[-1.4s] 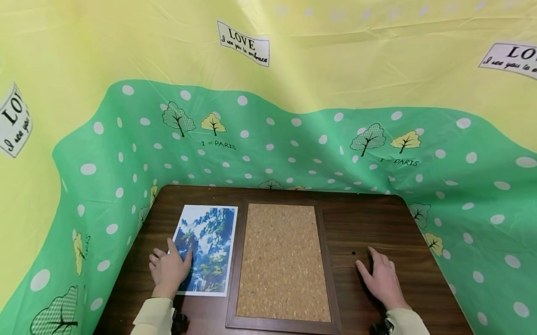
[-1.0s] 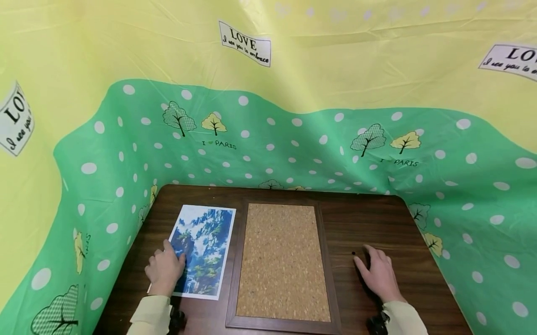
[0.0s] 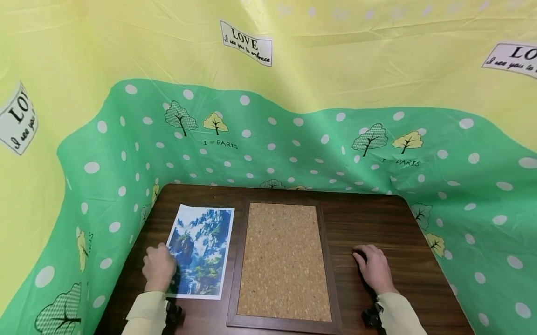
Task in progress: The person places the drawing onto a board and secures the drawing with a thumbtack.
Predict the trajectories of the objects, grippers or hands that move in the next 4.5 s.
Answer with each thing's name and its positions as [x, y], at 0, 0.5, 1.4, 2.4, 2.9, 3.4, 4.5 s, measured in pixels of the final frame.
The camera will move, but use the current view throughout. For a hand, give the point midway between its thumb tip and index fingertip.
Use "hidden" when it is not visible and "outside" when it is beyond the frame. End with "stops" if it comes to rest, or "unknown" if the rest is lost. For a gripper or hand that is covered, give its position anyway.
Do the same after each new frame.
blue landscape drawing: [197, 250] [194, 253] [191, 248] [209, 250] [233, 255] [250, 257] [275, 259]
left hand: [172, 258] [166, 262] [163, 259] [184, 261] [207, 264] [226, 265] [251, 265]

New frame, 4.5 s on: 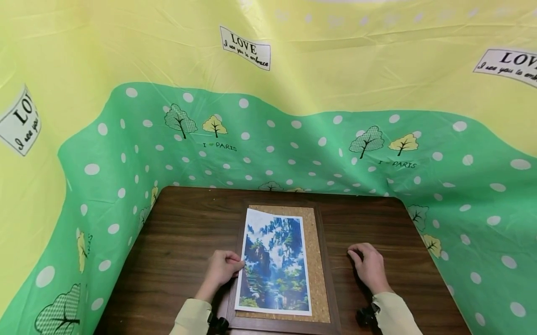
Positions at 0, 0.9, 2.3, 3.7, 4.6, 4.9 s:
small black thumbtack: [349, 249] [345, 247] [301, 222] [285, 216] stops
right hand: [359, 252] [355, 250] [309, 225] [293, 218] stops

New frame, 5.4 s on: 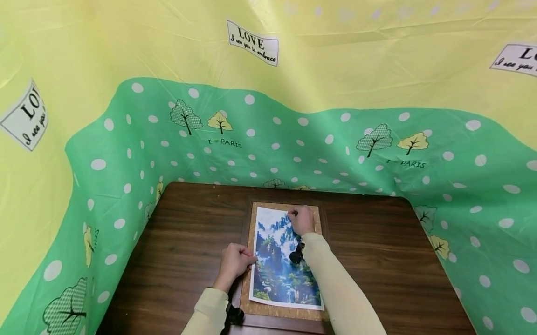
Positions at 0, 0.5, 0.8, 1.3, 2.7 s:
right hand: [296, 215] [297, 214] [297, 214] [297, 215] [309, 214]

